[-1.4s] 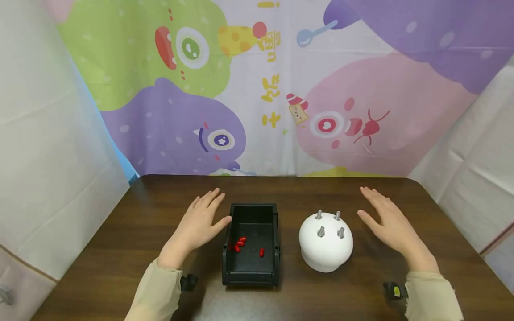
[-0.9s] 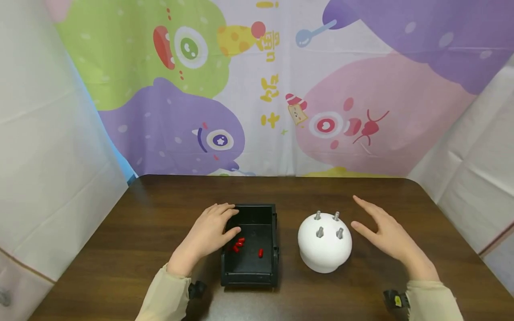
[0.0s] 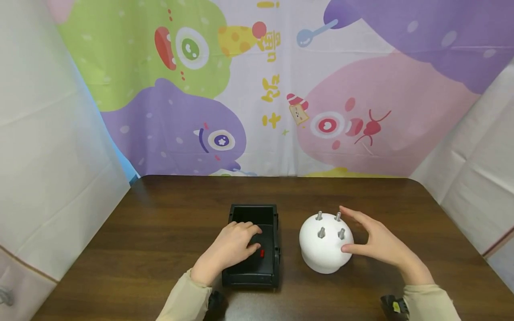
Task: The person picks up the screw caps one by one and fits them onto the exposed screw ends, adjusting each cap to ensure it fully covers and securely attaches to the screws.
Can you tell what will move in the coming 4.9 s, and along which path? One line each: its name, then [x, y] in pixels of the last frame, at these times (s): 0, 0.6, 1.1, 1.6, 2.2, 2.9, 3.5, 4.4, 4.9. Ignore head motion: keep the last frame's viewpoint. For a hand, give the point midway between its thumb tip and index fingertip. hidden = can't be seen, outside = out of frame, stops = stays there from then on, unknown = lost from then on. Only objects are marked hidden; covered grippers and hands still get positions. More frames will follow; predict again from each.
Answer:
red screw cap: [262, 253] hidden hidden hidden hidden hidden hidden [268, 237] [274, 233]
left hand: [258, 235] [263, 242] [261, 247] [261, 246] [263, 246] [261, 245] [262, 244] [265, 235] [271, 231]

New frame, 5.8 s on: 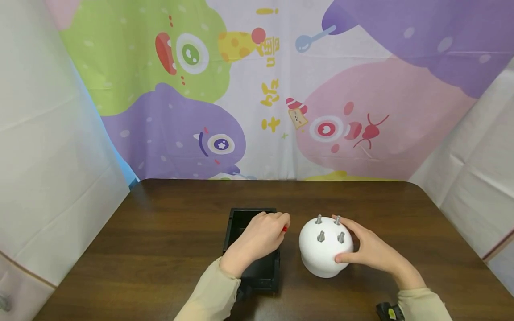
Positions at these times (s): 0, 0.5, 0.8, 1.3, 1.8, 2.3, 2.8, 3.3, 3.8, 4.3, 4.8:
red screw cap: [284, 230] [292, 229] [294, 227] [301, 221] [307, 217] [315, 219] [322, 217] [328, 218] [332, 217] [335, 217] [339, 215]
left hand: [282, 227] [287, 227] [289, 225] [297, 221] [304, 217] [311, 217] [318, 217] [322, 216] [326, 217] [328, 214] [333, 212]

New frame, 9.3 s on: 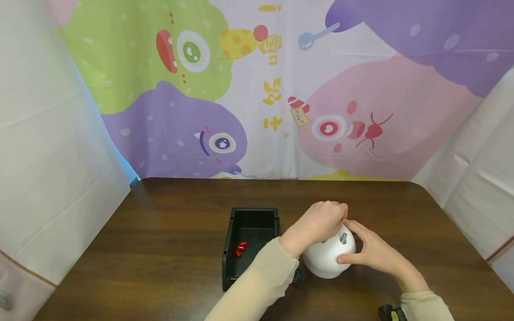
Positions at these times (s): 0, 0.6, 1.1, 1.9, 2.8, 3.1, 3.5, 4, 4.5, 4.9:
left hand: [335, 216] [334, 215] [336, 214] [327, 211] [308, 213] [297, 208] [285, 211] [273, 215] [269, 217] [259, 217]

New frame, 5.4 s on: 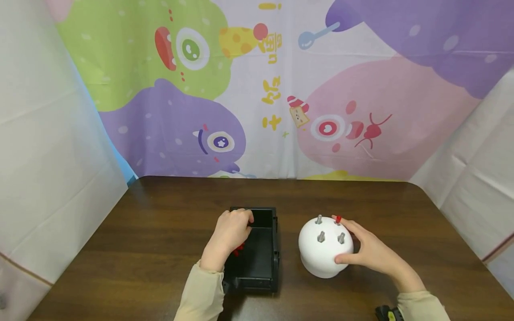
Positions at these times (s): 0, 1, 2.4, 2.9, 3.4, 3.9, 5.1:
left hand: [249, 222] [243, 233] [241, 244] [242, 243] [245, 239] [247, 235] [270, 225]

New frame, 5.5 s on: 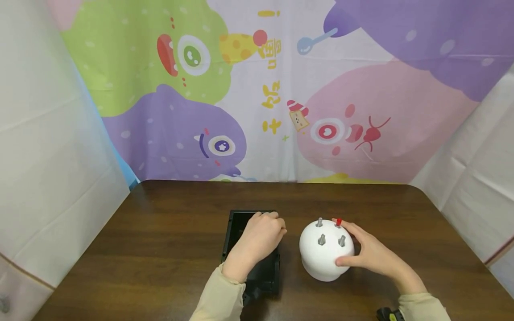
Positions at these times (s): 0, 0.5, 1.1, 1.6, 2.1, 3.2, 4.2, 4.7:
red screw cap: hidden hidden hidden [314, 229] [321, 229] [336, 235] [342, 235] [345, 236]
left hand: [282, 228] [293, 229] [300, 225] [308, 223] [313, 224] [327, 227] [334, 230] [337, 230]

